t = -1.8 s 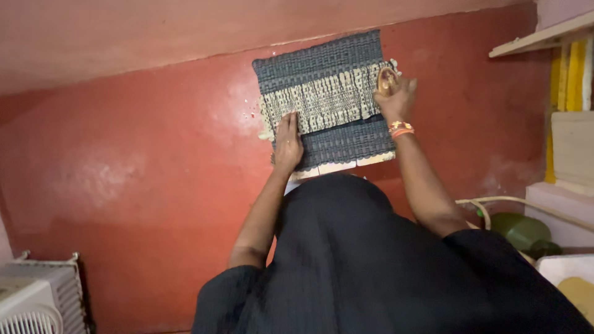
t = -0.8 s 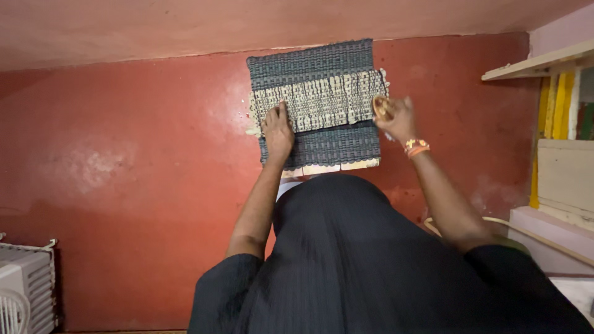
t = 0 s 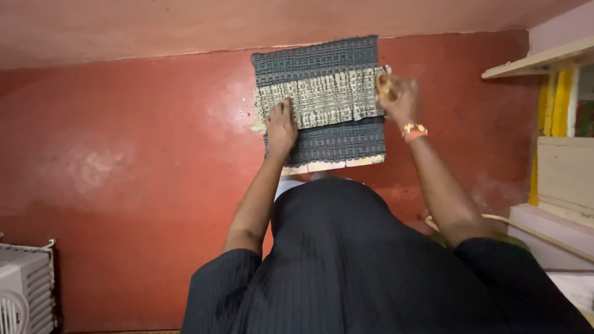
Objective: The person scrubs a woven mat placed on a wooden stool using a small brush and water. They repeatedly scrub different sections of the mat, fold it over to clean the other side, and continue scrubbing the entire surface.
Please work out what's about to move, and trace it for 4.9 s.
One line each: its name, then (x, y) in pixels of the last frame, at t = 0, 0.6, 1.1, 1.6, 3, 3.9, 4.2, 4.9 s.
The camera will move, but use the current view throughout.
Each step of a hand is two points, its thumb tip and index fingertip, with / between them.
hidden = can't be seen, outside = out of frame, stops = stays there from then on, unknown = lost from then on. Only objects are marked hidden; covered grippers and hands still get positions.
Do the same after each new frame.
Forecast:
small tan scrub brush: (384, 86) (333, 91) (302, 113) (326, 108) (290, 130) (302, 122) (343, 121) (358, 104)
left hand: (295, 119)/(286, 97) (280, 123)/(283, 96) (266, 126)/(280, 104) (267, 125)/(279, 101) (292, 102)/(305, 97) (301, 103)/(318, 93) (302, 109)/(314, 101) (308, 131)/(315, 120)
right hand: (377, 99)/(392, 83) (328, 100)/(345, 86) (293, 124)/(311, 110) (318, 119)/(335, 103) (303, 132)/(296, 124) (291, 134)/(308, 123) (330, 129)/(348, 117) (354, 119)/(360, 100)

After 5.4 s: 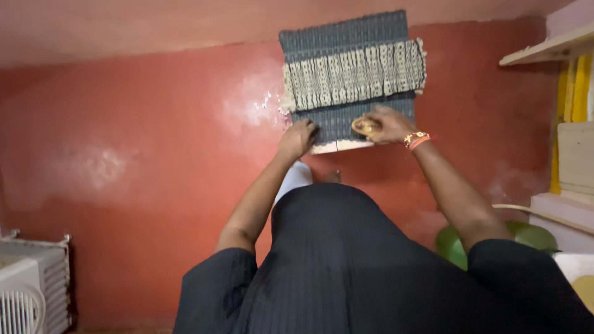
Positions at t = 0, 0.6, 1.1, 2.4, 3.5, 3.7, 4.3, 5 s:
small tan scrub brush: (366, 126) (342, 75) (341, 79) (387, 94) (345, 84) (306, 63) (319, 109) (332, 78)
left hand: (309, 135)/(314, 126) (312, 104)/(308, 77) (314, 105)/(311, 76) (314, 103)/(310, 82) (312, 114)/(299, 84) (304, 122)/(284, 95) (300, 117)/(291, 92) (309, 118)/(300, 88)
right hand: (371, 137)/(366, 113) (341, 86)/(355, 70) (343, 85)/(354, 76) (396, 87)/(395, 84) (338, 99)/(349, 72) (307, 79)/(312, 49) (321, 120)/(320, 94) (330, 95)/(332, 69)

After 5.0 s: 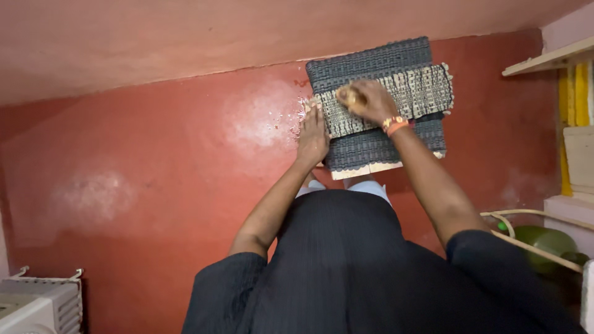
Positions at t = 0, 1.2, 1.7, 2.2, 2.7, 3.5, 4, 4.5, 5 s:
small tan scrub brush: (349, 96) (325, 120) (332, 113) (400, 100) (325, 113) (329, 119) (382, 115) (326, 118) (330, 96)
left hand: (328, 135)/(318, 107) (322, 131)/(315, 108) (328, 116)/(325, 95) (388, 105)/(391, 84) (320, 120)/(316, 101) (323, 123)/(322, 105) (371, 119)/(374, 100) (318, 121)/(318, 104) (325, 101)/(323, 80)
right hand: (348, 113)/(349, 88) (328, 135)/(323, 106) (339, 115)/(333, 96) (401, 106)/(402, 84) (335, 115)/(327, 98) (337, 121)/(330, 105) (388, 118)/(383, 102) (334, 121)/(325, 103) (340, 98)/(330, 83)

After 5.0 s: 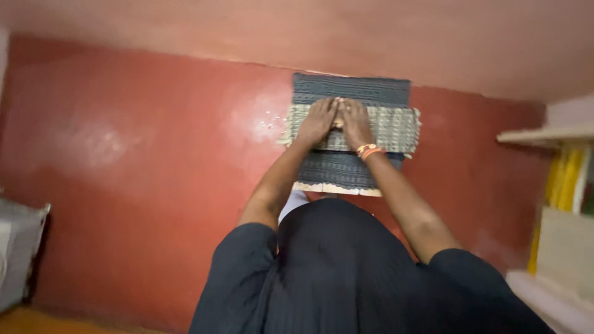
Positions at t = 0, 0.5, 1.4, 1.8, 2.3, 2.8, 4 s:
small tan scrub brush: (338, 116) (402, 127) (385, 134) (344, 135) (351, 140) (394, 136) (393, 130)
left hand: (333, 119)/(336, 99) (392, 124)/(400, 107) (375, 136)/(380, 118) (338, 137)/(341, 119) (344, 143)/(348, 126) (383, 140)/(392, 120) (381, 132)/(390, 114)
right hand: (347, 120)/(341, 104) (407, 133)/(407, 110) (386, 143)/(387, 122) (352, 139)/(347, 119) (360, 145)/(354, 128) (397, 144)/(399, 122) (398, 138)/(398, 118)

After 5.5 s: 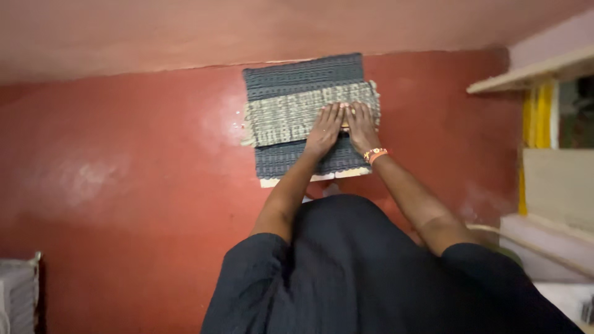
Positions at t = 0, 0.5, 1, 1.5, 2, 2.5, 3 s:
small tan scrub brush: (344, 120) (281, 124) (366, 118) (303, 115) (329, 107) (357, 104) (299, 122)
left hand: (336, 124)/(340, 104) (279, 132)/(276, 112) (357, 125)/(360, 105) (299, 122)/(297, 102) (323, 113)/(321, 92) (349, 107)/(352, 88) (294, 128)/(293, 110)
right hand: (349, 124)/(346, 105) (290, 127)/(281, 110) (372, 125)/(367, 105) (309, 122)/(302, 101) (333, 110)/(328, 92) (358, 111)/(358, 88) (305, 127)/(299, 109)

